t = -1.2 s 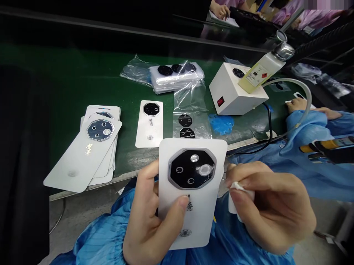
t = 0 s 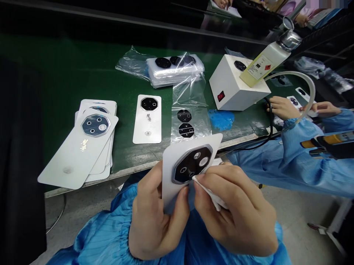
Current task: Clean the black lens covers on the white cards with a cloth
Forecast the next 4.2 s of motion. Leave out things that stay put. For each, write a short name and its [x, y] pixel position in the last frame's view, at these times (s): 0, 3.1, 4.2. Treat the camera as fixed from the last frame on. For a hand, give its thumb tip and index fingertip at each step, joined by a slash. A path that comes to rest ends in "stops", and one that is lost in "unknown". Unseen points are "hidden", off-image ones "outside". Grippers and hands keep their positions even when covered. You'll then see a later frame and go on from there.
white phone back card: [187, 184] [189, 179] [193, 205]
left hand: [187, 194]/[180, 173] [186, 192]/[185, 160] [189, 197]/[188, 155]
right hand: [200, 181]/[196, 188] [195, 173]/[194, 179] unknown

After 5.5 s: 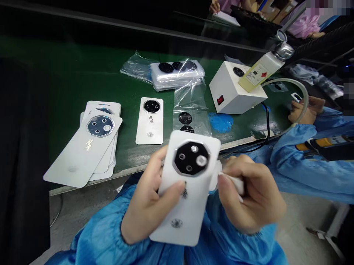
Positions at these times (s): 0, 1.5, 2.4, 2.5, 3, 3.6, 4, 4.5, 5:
white phone back card: [185, 188] [181, 208] [177, 201] [177, 201] [180, 195] [179, 192] stops
white cleaning cloth: [231, 183] hidden hidden hidden hidden hidden [207, 172] stops
black octagonal lens cover: [187, 130] [188, 132] [188, 133] [187, 134] [204, 169] [211, 154] [183, 163] stops
left hand: [183, 175]/[174, 146] [179, 200]/[172, 166] [180, 191]/[169, 162] [179, 192]/[168, 162] [181, 186]/[179, 157] [176, 175]/[175, 158] [168, 169]/[174, 160] [166, 166]/[177, 164] [168, 166]/[176, 163]
right hand: [215, 171]/[222, 173] [187, 139]/[189, 127] [187, 139]/[187, 126] [187, 139]/[187, 127] [200, 187]/[215, 142] [206, 176]/[218, 135] [180, 178]/[188, 149] stops

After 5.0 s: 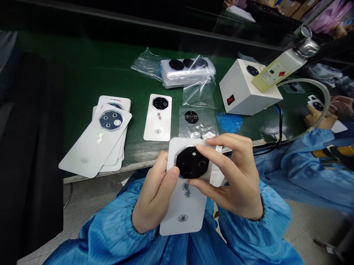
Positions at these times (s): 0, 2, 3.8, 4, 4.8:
white phone back card: [187, 188] [186, 197] stops
black octagonal lens cover: [192, 163] [191, 172] stops
left hand: [177, 163]/[185, 161] [174, 171]/[184, 163] stops
right hand: [190, 175]/[198, 148] [189, 187]/[198, 157] [190, 186]/[195, 156] stops

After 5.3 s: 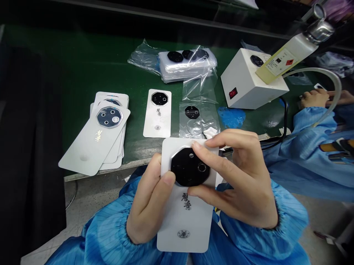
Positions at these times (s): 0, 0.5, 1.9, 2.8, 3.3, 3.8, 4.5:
white phone back card: [187, 196] [187, 196] [202, 205] [195, 191] [195, 196] [202, 213] [196, 199]
black octagonal lens cover: [190, 167] [189, 167] [206, 180] [198, 161] [198, 164] [205, 182] [199, 168]
right hand: [189, 184]/[194, 148] [189, 183]/[193, 147] [211, 169]/[222, 177] [207, 164]/[218, 171] [202, 171]/[201, 170] [201, 195]/[199, 197] [205, 175]/[204, 190]

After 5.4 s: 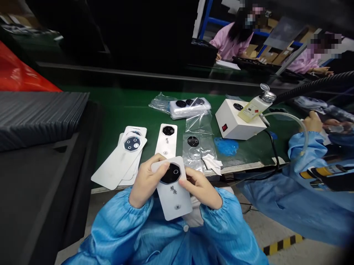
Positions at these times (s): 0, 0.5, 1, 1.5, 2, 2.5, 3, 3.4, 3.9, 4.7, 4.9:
white phone back card: [173, 188] [161, 144] stops
black octagonal lens cover: [170, 173] [165, 131] stops
white phone back card: [121, 160] [121, 158] [165, 173] [193, 195] [192, 192] [191, 190] [194, 193] stops
blue protective film: [132, 144] [133, 144] [169, 157] [194, 172] [198, 175] [198, 173] [200, 175] [201, 179] [201, 181] [202, 184] [201, 184]
left hand: [167, 160]/[165, 165] [138, 153]/[127, 140] [171, 169]/[152, 143] [192, 180]/[191, 170] [194, 184]/[195, 176] [194, 184]/[196, 178] [195, 184]/[197, 181] [196, 188]/[199, 182] [195, 190]/[199, 184] [196, 193]/[198, 191] [194, 194]/[198, 190]
right hand: [178, 179]/[177, 180] [173, 137]/[174, 134] [179, 158]/[176, 149] [202, 164]/[200, 161] [207, 167]/[206, 168] [207, 164]/[205, 167] [208, 169]/[207, 168] [210, 173]/[211, 172] [209, 177]/[209, 179] [209, 181]/[211, 181] [209, 179]/[211, 181]

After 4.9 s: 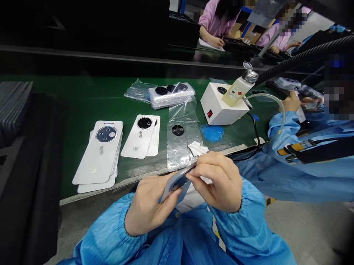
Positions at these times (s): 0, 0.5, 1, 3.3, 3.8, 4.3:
white phone back card: [177, 189] [179, 192] [177, 196] [167, 202] [172, 206] [176, 197]
blue protective film: [182, 179] [183, 182] [181, 181] [171, 178] [173, 179] [176, 184]
left hand: [177, 188]/[180, 184] [181, 191]/[183, 187] [181, 190]/[182, 183] [167, 189]/[175, 165] [173, 191]/[178, 171] [177, 181]/[179, 164]
right hand: [190, 172]/[191, 175] [191, 179]/[190, 181] [189, 175]/[188, 177] [180, 173]/[174, 175] [183, 174]/[180, 179] [184, 191]/[181, 196]

